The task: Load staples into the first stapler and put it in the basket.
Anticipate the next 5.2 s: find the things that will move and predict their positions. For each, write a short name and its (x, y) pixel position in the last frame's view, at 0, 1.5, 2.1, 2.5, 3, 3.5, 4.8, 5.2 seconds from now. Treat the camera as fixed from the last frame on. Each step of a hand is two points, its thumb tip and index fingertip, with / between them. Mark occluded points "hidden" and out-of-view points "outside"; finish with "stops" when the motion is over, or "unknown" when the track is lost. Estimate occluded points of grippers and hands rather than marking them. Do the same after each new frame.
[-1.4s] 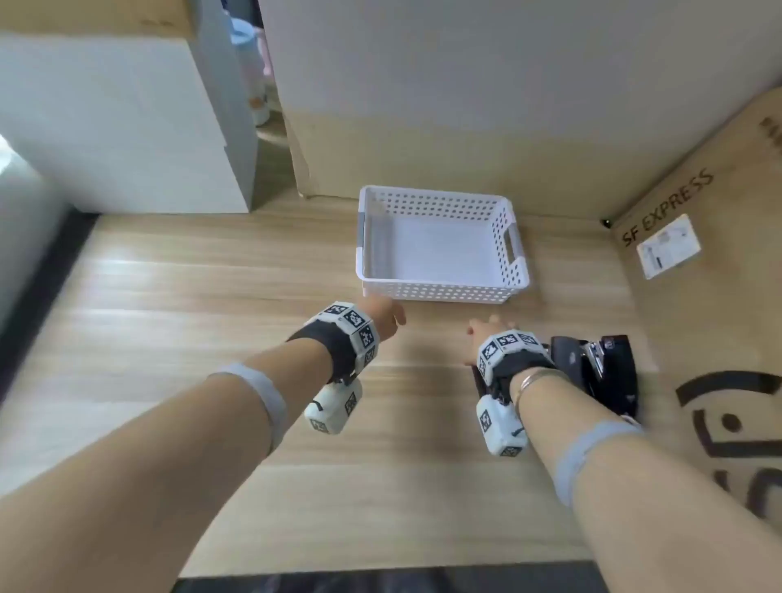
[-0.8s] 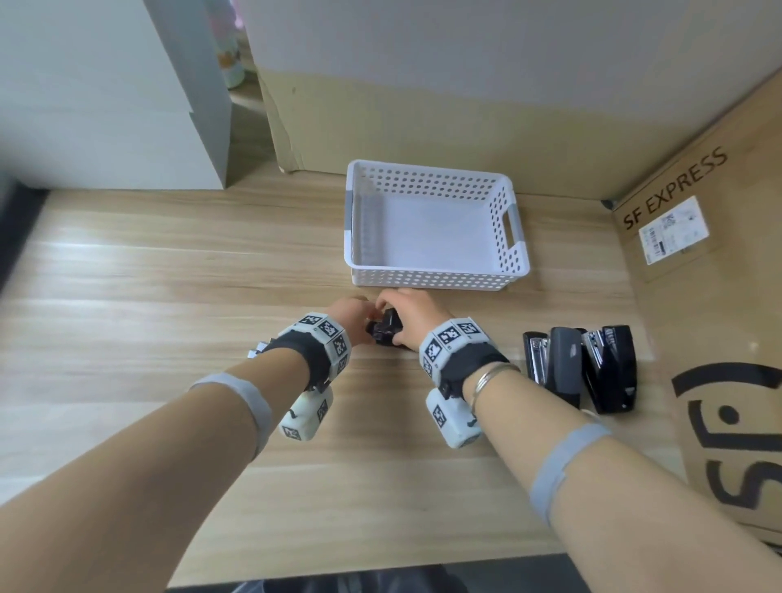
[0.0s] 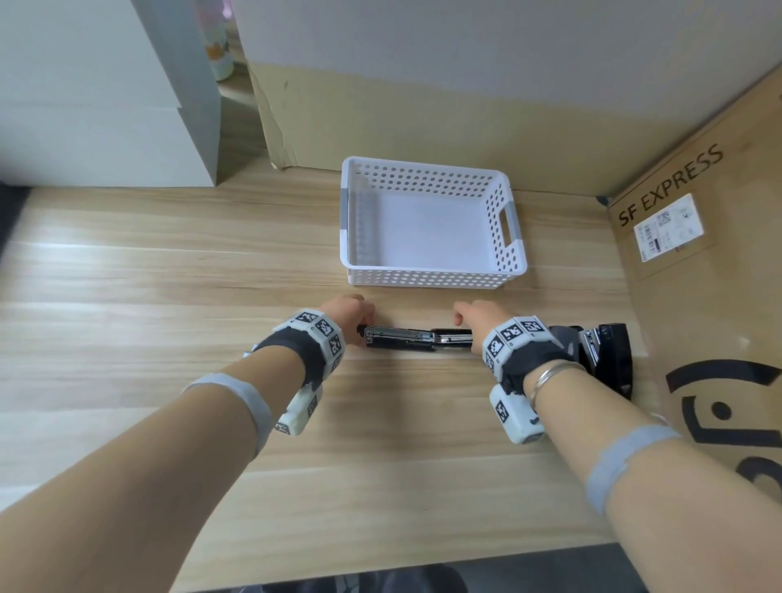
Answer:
short silver staple strip: hidden (360, 304) (381, 331) (381, 331) hidden hidden hidden hidden
short silver staple strip: hidden hidden hidden hidden hidden hidden (371, 316) (380, 331)
left hand: (365, 341)/(368, 320) (369, 322)/(359, 305) (370, 335)/(368, 325) (371, 336)/(367, 326) (327, 311)/(334, 304) (286, 338)/(295, 335) (373, 323)/(378, 314) (372, 334)/(370, 324)
right hand: (467, 337)/(456, 329) (370, 318)/(362, 306) (394, 328)/(388, 330) (391, 325)/(388, 328) (404, 314)/(404, 309) (393, 316)/(384, 317) (392, 323)/(388, 321) (388, 331)/(393, 328)

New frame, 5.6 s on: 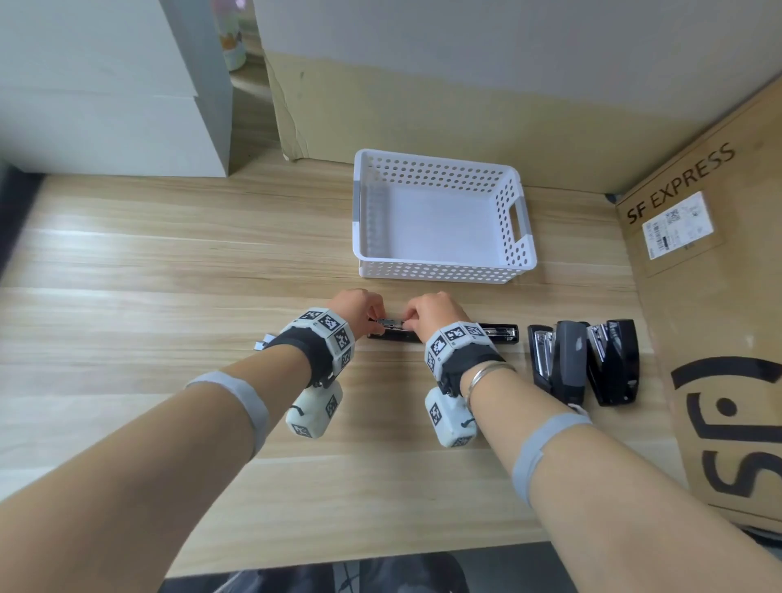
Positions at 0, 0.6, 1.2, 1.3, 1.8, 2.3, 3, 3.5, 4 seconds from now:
short silver staple strip: hidden hidden hidden (376, 305) (390, 324) (384, 324) hidden hidden hidden
left hand: (382, 326)/(380, 315) (283, 346)/(300, 335) (356, 319)/(363, 317) (375, 313)/(376, 311) (377, 329)/(378, 318) (377, 328)/(378, 319) (258, 335)/(276, 325) (306, 326)/(307, 321) (379, 320)/(371, 297)
right hand: (405, 322)/(405, 319) (399, 302)/(393, 310) (383, 316)/(379, 304) (380, 314)/(378, 303) (397, 324)/(399, 326) (392, 319)/(395, 322) (400, 311)/(388, 315) (388, 314)/(381, 316) (372, 319)/(370, 306)

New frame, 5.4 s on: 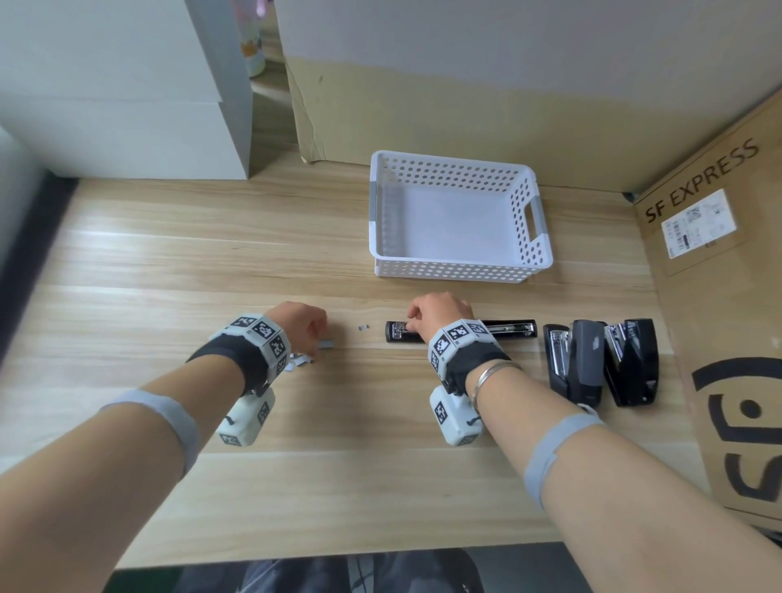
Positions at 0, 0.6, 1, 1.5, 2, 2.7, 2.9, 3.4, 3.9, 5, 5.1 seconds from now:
slim black stapler: (458, 330) (458, 330) (458, 330) (458, 330) (458, 330) (457, 331) (457, 330) (456, 330) (457, 330) (440, 329) (427, 327)
short silver staple strip: hidden hidden hidden (387, 313) (414, 323) (410, 324) (408, 324) (410, 326) hidden hidden hidden
left hand: (317, 354)/(320, 335) (327, 342)/(327, 338) (322, 330)/(332, 324) (387, 319)/(386, 297) (372, 319)/(387, 307) (389, 338)/(391, 321) (390, 337)/(390, 321) (387, 334)/(390, 322) (387, 335)/(392, 320) (397, 341)/(395, 321) (398, 339)/(395, 320)
right hand: (407, 320)/(409, 316) (418, 313)/(415, 314) (421, 312)/(414, 316) (389, 322)/(387, 308) (411, 321)/(406, 321) (407, 318)/(405, 318) (407, 320)/(405, 320) (408, 321)/(404, 322) (406, 320)/(404, 322) (476, 325)/(471, 306) (448, 327)/(442, 311)

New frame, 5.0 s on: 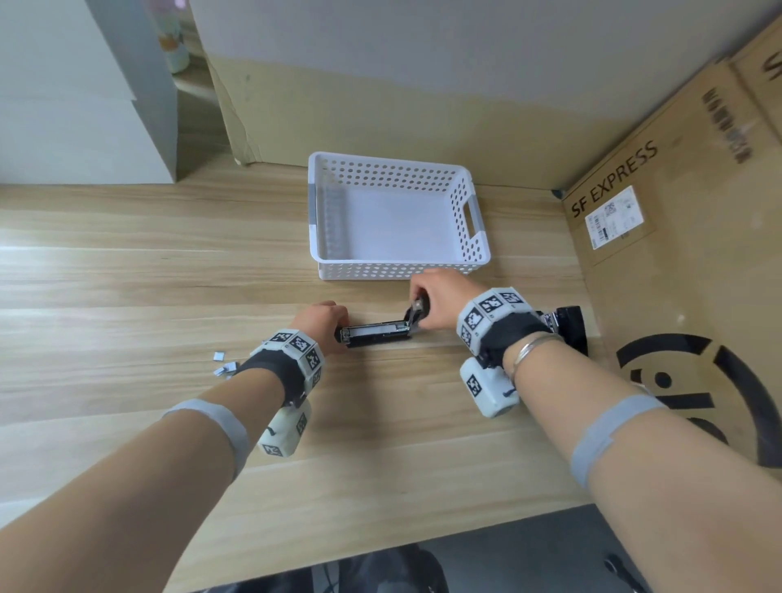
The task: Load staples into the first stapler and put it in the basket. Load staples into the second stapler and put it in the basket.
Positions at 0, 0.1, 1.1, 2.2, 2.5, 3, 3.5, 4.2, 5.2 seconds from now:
slim black stapler: (386, 329) (374, 328) (368, 316) (340, 214) (338, 219) stops
grey stapler: (547, 320) (547, 320) (547, 320) (547, 320) (547, 320) (547, 320) (518, 329) (361, 324) (417, 330)
left hand: (346, 344)/(343, 324) (346, 343)/(343, 323) (342, 321)/(350, 300) (309, 193)/(317, 193) (311, 194)/(317, 193) (343, 220)/(357, 222) (386, 300)/(398, 302) (351, 344)/(349, 318) (342, 336)/(348, 312)
right hand: (420, 322)/(414, 305) (394, 327)/(387, 312) (384, 336)/(383, 324) (335, 228)/(345, 232) (328, 229)/(342, 229) (410, 236)/(415, 248) (507, 326)/(510, 303) (366, 340)/(346, 309) (438, 344)/(420, 267)

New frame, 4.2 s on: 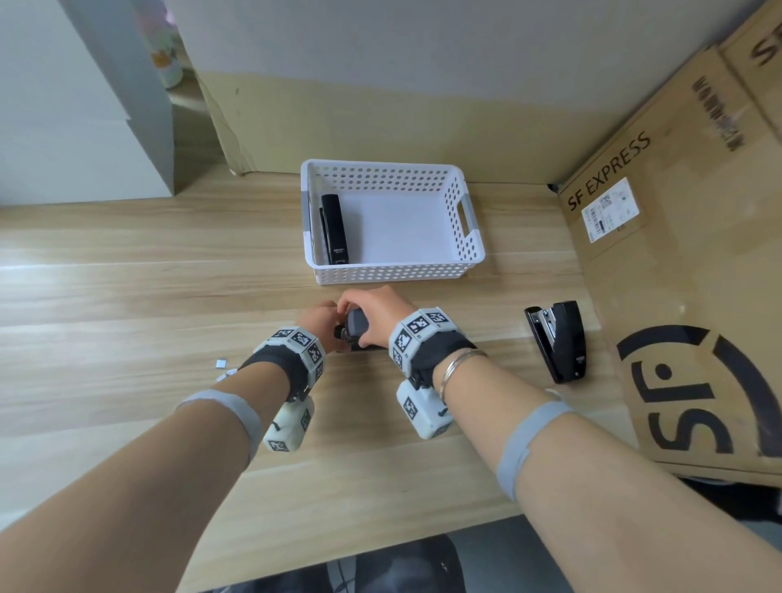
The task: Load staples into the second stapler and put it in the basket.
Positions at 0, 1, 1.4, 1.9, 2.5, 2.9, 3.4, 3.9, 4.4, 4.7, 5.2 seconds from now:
grey stapler: (357, 328) (411, 332) (420, 329) stops
short silver staple strip: hidden hidden hidden hidden hidden (345, 312) (362, 321) (360, 332) hidden hidden hidden
left hand: (350, 347)/(347, 321) (340, 340)/(346, 315) (288, 355)/(292, 332) (305, 336)/(305, 327) (296, 342)/(299, 337) (345, 321)/(341, 313) (354, 327)/(355, 325) (348, 337)/(347, 326) (286, 357)/(285, 336) (276, 359)/(278, 341) (272, 350)/(271, 347)
right hand: (362, 344)/(342, 313) (433, 344)/(413, 269) (374, 317)/(364, 296) (373, 315)/(356, 312) (367, 315)/(349, 318) (346, 317)/(348, 311) (364, 324)/(362, 320) (370, 333)/(371, 329) (399, 324)/(393, 327) (391, 321)/(379, 317) (387, 317)/(373, 315)

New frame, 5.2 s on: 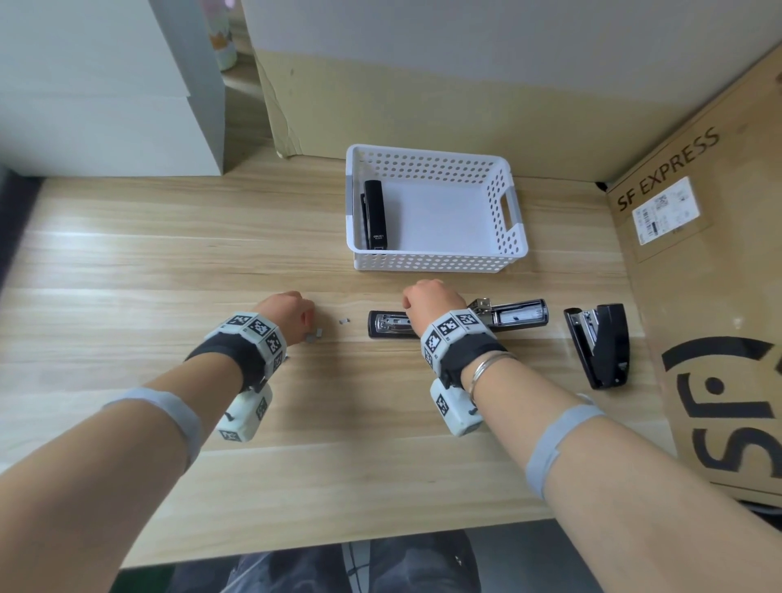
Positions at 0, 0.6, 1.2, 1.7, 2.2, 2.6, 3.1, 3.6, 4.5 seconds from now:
short silver staple strip: hidden (350, 298) (408, 317) hidden hidden hidden hidden hidden hidden
short silver staple strip: hidden hidden hidden hidden hidden hidden (387, 306) (405, 318) (394, 318)
left hand: (308, 330)/(307, 327) (350, 304)/(356, 296) (380, 317)/(383, 304) (373, 317)/(380, 307) (321, 332)/(322, 322) (328, 324)/(331, 322) (390, 316)/(383, 297) (380, 317)/(382, 305) (382, 321)/(383, 314)
right hand: (424, 306)/(409, 303) (406, 306)/(399, 299) (417, 313)/(410, 316) (420, 316)/(415, 316) (423, 311)/(413, 307) (411, 317)/(402, 314) (387, 310)/(386, 302) (408, 314)/(403, 315) (411, 314)/(398, 317)

